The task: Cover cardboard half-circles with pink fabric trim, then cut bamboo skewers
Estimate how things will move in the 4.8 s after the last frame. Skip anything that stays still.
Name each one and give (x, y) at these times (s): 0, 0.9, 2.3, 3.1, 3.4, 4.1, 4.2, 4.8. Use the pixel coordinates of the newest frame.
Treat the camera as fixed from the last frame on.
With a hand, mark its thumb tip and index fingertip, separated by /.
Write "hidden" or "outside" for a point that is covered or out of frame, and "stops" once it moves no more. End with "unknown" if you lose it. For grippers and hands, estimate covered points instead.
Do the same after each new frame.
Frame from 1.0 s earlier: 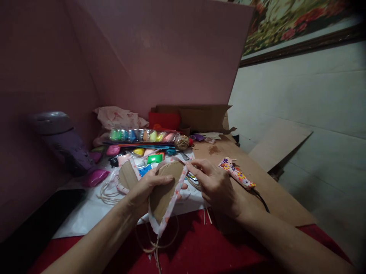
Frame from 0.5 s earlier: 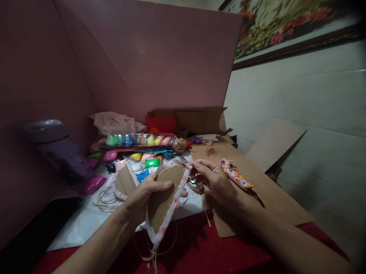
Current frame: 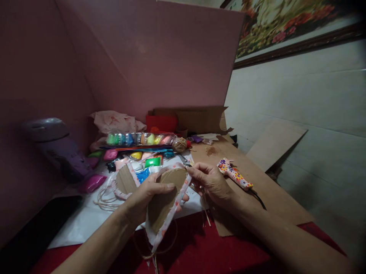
cardboard half-circle with pink fabric trim: (166, 202) (169, 207) (164, 208) (165, 211) (167, 212) (164, 217) (164, 218) (162, 211)
left hand: (176, 185)/(180, 174) (177, 205)/(190, 190) (174, 197)/(184, 187) (175, 202)/(186, 192) (177, 210)/(191, 198) (175, 214)/(190, 204) (175, 214)/(188, 205) (174, 205)/(182, 199)
right hand: (189, 168)/(193, 178) (187, 185)/(192, 191) (189, 173)/(189, 187) (187, 172)/(189, 191) (182, 185)/(191, 199) (181, 192)/(191, 204) (182, 193)/(193, 204) (185, 180)/(189, 196)

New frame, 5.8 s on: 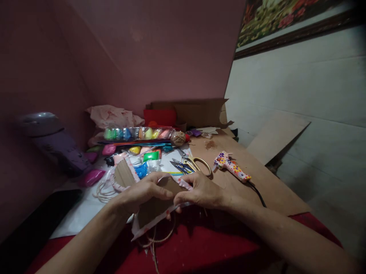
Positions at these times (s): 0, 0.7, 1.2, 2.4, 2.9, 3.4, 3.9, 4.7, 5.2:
cardboard half-circle with pink fabric trim: (159, 205) (158, 204) (158, 204) (151, 165) (149, 165) (160, 173) (166, 179) (170, 179) (169, 183)
left hand: (174, 196)/(179, 189) (172, 196)/(179, 189) (172, 195)/(177, 188) (158, 161)/(158, 157) (159, 163)/(160, 161) (168, 173)/(173, 168) (175, 174)/(177, 172) (180, 181)/(181, 176) (180, 182)/(179, 174)
right hand: (173, 199)/(181, 199) (182, 174)/(188, 191) (177, 184)/(190, 193) (176, 176)/(176, 190) (173, 191)/(173, 200) (187, 164)/(186, 172) (182, 171)/(185, 177) (183, 168)/(183, 174) (185, 176)/(178, 173)

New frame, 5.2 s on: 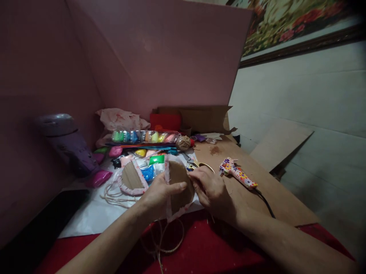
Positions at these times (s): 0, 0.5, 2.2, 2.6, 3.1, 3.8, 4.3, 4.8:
cardboard half-circle with pink fabric trim: (178, 186) (172, 180) (169, 173) (171, 174) stops
floral hot glue gun: (236, 173) (236, 173) (246, 161) (222, 191) (215, 190) (216, 189) (216, 189) (217, 185)
left hand: (190, 185)/(188, 178) (182, 176)/(180, 171) (178, 172)/(175, 165) (179, 174)/(178, 166) (180, 174)/(180, 167) (180, 175)/(180, 167) (181, 175)/(181, 167) (181, 176)/(182, 170)
right hand: (194, 180)/(187, 177) (191, 170)/(195, 183) (238, 170)/(242, 177) (217, 209)/(230, 236) (209, 206)/(221, 227) (208, 207)/(225, 227) (210, 205)/(223, 222) (211, 200)/(223, 222)

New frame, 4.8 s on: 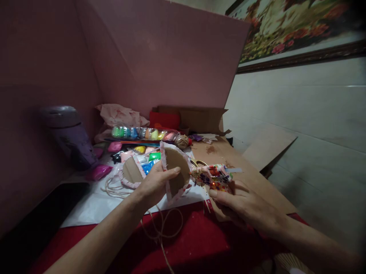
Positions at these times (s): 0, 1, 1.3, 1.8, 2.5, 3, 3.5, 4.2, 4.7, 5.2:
cardboard half-circle with pink fabric trim: (176, 170) (178, 172) (177, 172) (176, 171) (175, 171) (176, 171) (178, 174) (181, 181) stops
floral hot glue gun: (216, 177) (218, 172) (217, 174) (217, 180) (216, 186) (218, 181) (219, 177) (221, 174) stops
left hand: (183, 169)/(183, 164) (185, 173)/(187, 166) (185, 171)/(187, 166) (185, 171)/(184, 167) (184, 170)/(182, 165) (184, 172)/(184, 166) (186, 174)/(187, 169) (188, 181)/(189, 175) stops
right hand: (210, 189)/(220, 208) (211, 184)/(217, 198) (212, 186)/(217, 201) (213, 191)/(216, 204) (211, 199)/(218, 216) (215, 198)/(213, 211) (216, 191)/(217, 208) (216, 187)/(231, 207) (216, 184)/(230, 204) (215, 185)/(225, 204)

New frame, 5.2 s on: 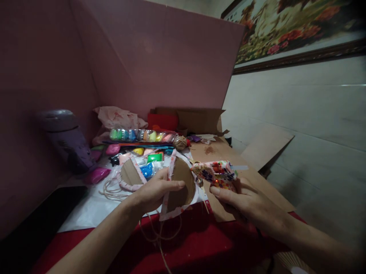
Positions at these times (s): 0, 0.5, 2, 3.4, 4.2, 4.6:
left hand: (186, 185)/(187, 178) (186, 184)/(188, 176) (184, 181)/(186, 174) (187, 188)/(188, 178) (188, 194)/(191, 186) (189, 194)/(190, 186)
right hand: (212, 186)/(222, 205) (215, 193)/(227, 212) (214, 194)/(232, 213) (213, 188)/(228, 207) (212, 185)/(229, 206) (210, 184)/(223, 206)

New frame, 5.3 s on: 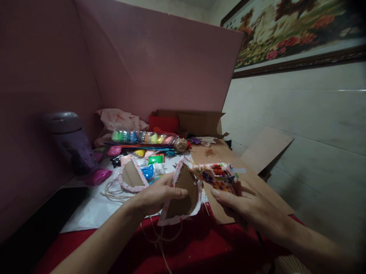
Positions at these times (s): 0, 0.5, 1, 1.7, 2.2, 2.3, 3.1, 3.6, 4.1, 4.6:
cardboard half-circle with pink fabric trim: (183, 193) (182, 191) (181, 190) (179, 188) (178, 187) (177, 187) (178, 187) (178, 188) (177, 187) (177, 179)
floral hot glue gun: (219, 175) (221, 179) (221, 182) (226, 181) (223, 179) (223, 178) (221, 178) (222, 176) (226, 176) (229, 175)
left hand: (190, 194)/(192, 187) (189, 193)/(191, 184) (188, 191)/(190, 182) (186, 188)/(188, 180) (184, 185)/(186, 179) (183, 186)/(186, 179) (185, 187)/(186, 179) (185, 187)/(186, 179) (183, 185)/(184, 179) (181, 178)/(185, 171)
right hand: (212, 187)/(227, 208) (214, 190)/(229, 208) (216, 194)/(214, 206) (218, 195)/(240, 222) (214, 192)/(235, 218) (214, 191)/(233, 217) (213, 192)/(229, 210) (215, 190)/(229, 208) unknown

